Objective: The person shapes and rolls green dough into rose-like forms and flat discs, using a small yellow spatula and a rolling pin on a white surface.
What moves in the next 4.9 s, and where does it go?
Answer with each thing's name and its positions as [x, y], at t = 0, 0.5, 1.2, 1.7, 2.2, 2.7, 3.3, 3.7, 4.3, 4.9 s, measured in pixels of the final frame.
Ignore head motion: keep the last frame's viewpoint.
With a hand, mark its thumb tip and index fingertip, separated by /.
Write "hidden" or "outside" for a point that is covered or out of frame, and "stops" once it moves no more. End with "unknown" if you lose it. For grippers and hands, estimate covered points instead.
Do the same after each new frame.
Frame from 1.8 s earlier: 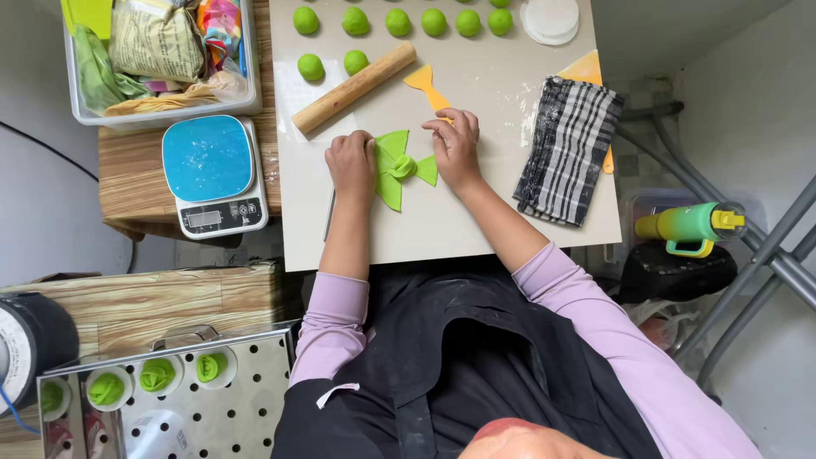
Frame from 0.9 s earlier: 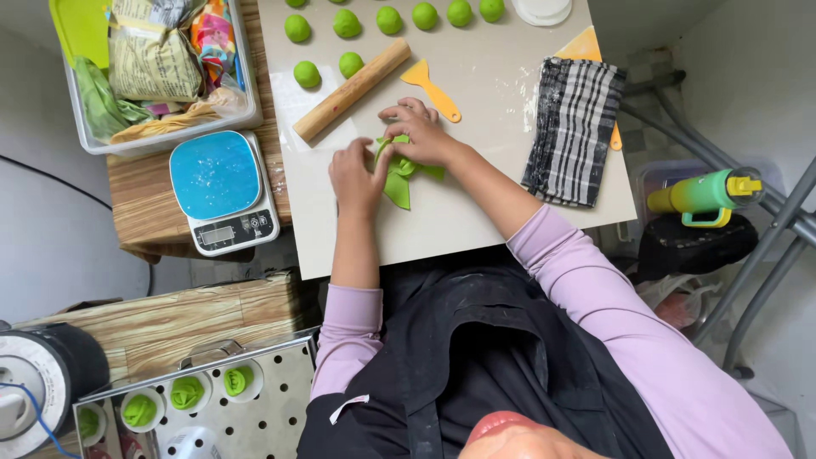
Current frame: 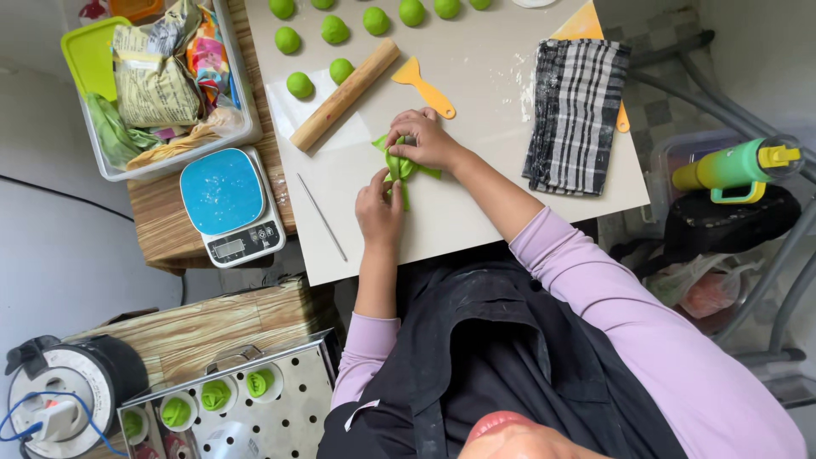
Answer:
right hand: [386, 152]/[390, 146] [387, 146]/[393, 146] [398, 148]/[403, 146] [400, 150]/[404, 146] [402, 150]/[399, 127] [408, 137]/[405, 125] [431, 154]/[437, 152] [429, 153]/[437, 153] [427, 155]/[438, 155] [430, 161]/[440, 159]

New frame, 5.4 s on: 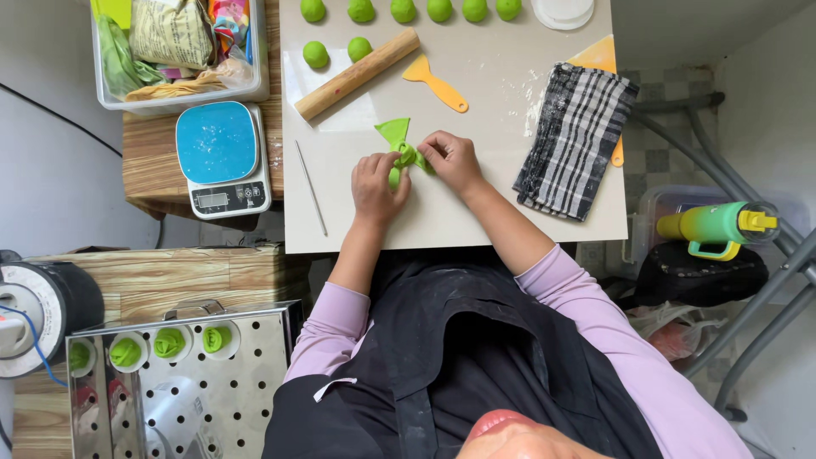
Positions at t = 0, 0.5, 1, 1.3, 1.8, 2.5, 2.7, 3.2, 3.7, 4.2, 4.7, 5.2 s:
left hand: [403, 171]/[400, 156] [422, 172]/[400, 172] [400, 170]/[394, 171] [398, 170]/[394, 171] [394, 172]/[392, 167] [396, 173]/[389, 171] [391, 172]/[389, 172] [388, 167]/[385, 167] [384, 170]/[385, 161] [403, 182]/[395, 170] [405, 180]/[385, 164] [379, 175]/[372, 158]
right hand: [420, 143]/[423, 152] [414, 143]/[412, 149] [414, 137]/[416, 143] [407, 134]/[407, 136] [405, 131]/[408, 137] [405, 132]/[412, 144] [404, 134]/[411, 144] [408, 127]/[414, 137] [413, 122]/[411, 121] [412, 123]/[411, 122] [412, 123]/[412, 122] [419, 123]/[417, 123]

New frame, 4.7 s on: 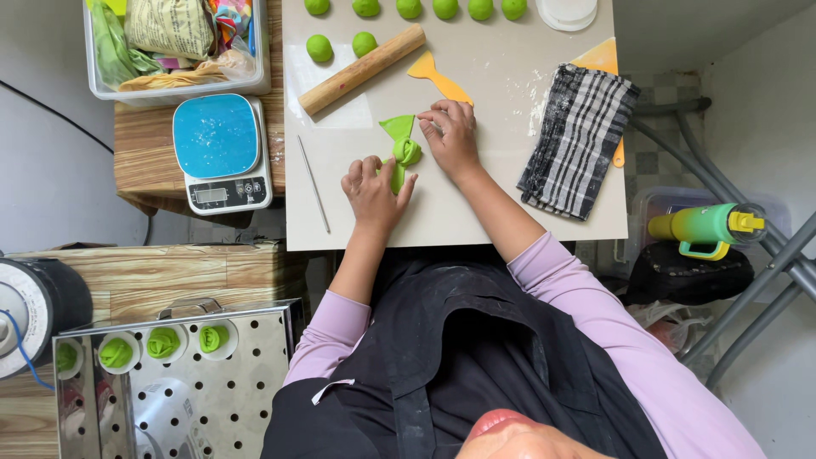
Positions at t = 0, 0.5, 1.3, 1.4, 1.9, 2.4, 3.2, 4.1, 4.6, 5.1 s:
left hand: [413, 178]/[392, 161] [386, 172]/[379, 155] [378, 165]/[374, 168] [378, 163]/[374, 167] [379, 150]/[376, 144] [385, 153]/[382, 143] [390, 151]/[386, 141] [378, 149]/[382, 122] [382, 151]/[388, 124] [382, 141]/[378, 116]
right hand: [421, 120]/[420, 119] [428, 120]/[426, 120] [392, 190]/[397, 184] [393, 188]/[396, 181] [420, 161]/[419, 161] [426, 162]/[420, 164] [421, 149]/[426, 142] [430, 123]/[418, 116] [422, 121]/[406, 124] [422, 116]/[413, 110]

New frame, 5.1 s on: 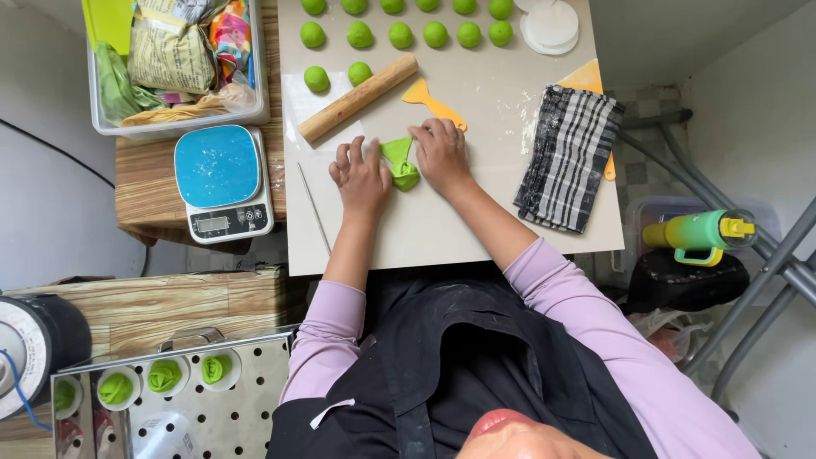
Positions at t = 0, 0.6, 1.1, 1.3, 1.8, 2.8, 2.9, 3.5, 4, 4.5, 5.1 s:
small yellow spatula: [433, 103] [433, 103] [433, 103] [433, 103] [433, 103] [433, 103] [433, 103] [433, 103] [433, 103] [433, 103] [439, 119]
left hand: [380, 166]/[376, 143] [383, 147]/[381, 149] [384, 163]/[383, 161] [390, 173]/[386, 162] [387, 174]/[386, 171] [389, 185]/[388, 191] [392, 187]/[390, 193] [389, 187]/[387, 184] [388, 187]/[386, 189] [393, 190]/[391, 190] [388, 191]/[384, 178]
right hand: [418, 141]/[409, 135] [404, 145]/[408, 146] [416, 148]/[415, 150] [412, 154]/[409, 148] [416, 160]/[415, 156] [430, 164]/[424, 172] [428, 163]/[423, 174] [442, 152]/[427, 157] [420, 161]/[423, 167] [447, 145]/[438, 130] [460, 131]/[465, 128]

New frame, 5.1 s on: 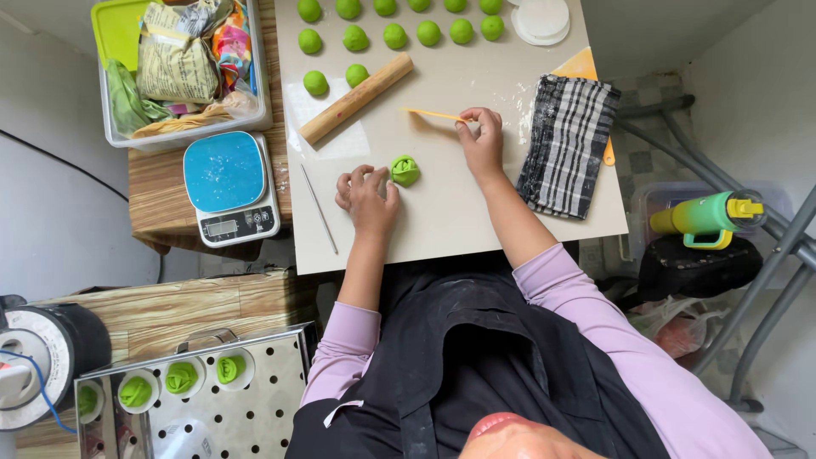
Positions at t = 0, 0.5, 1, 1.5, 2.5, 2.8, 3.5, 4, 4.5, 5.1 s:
small yellow spatula: [437, 115] [439, 139] [439, 135] [416, 137] [438, 146] [438, 144] [440, 141] [441, 142] [447, 137] [442, 121]
left hand: [390, 186]/[385, 174] [392, 183]/[390, 181] [392, 182]/[389, 180] [404, 191]/[391, 182] [400, 187]/[387, 165] [387, 180]/[373, 158] [382, 159]/[410, 148] [372, 159]/[409, 148] [371, 156]/[408, 147] [368, 152]/[408, 143]
right hand: [458, 125]/[462, 121] [459, 111]/[461, 104] [465, 109]/[465, 101] [421, 104]/[417, 95] [453, 122]/[451, 118] [458, 120]/[456, 116] [450, 123]/[450, 117] [460, 127]/[460, 119] [467, 116]/[470, 106] [507, 58]/[515, 38]

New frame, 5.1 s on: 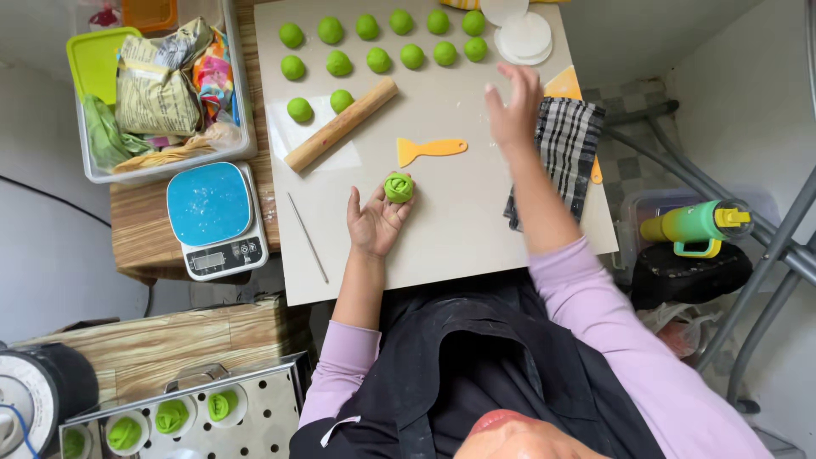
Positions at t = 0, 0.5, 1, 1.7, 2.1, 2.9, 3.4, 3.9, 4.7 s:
green dough rose: [399, 189] [398, 185] [396, 185] [398, 183] [399, 183] [389, 183] [405, 188] [421, 192] [422, 195]
white round paper liner: [524, 37] [524, 37] [523, 23] [517, 27] [520, 28] [462, 118] [426, 196] [436, 193] [423, 188]
left hand: [354, 187]/[394, 175] [354, 184]/[394, 172] [354, 183]/[393, 171] [352, 181]/[394, 169] [353, 179]/[396, 168] [349, 192]/[382, 167] [404, 207]/[385, 174] [422, 207]/[409, 182] [419, 209]/[409, 187]
right hand: [492, 88]/[498, 68] [518, 63]/[526, 44] [522, 48]/[522, 52] [524, 43]/[526, 16] [520, 41]/[534, 29] [476, 118]/[475, 121] [430, 192]/[427, 171] [426, 211]/[428, 178] [425, 213]/[428, 186]

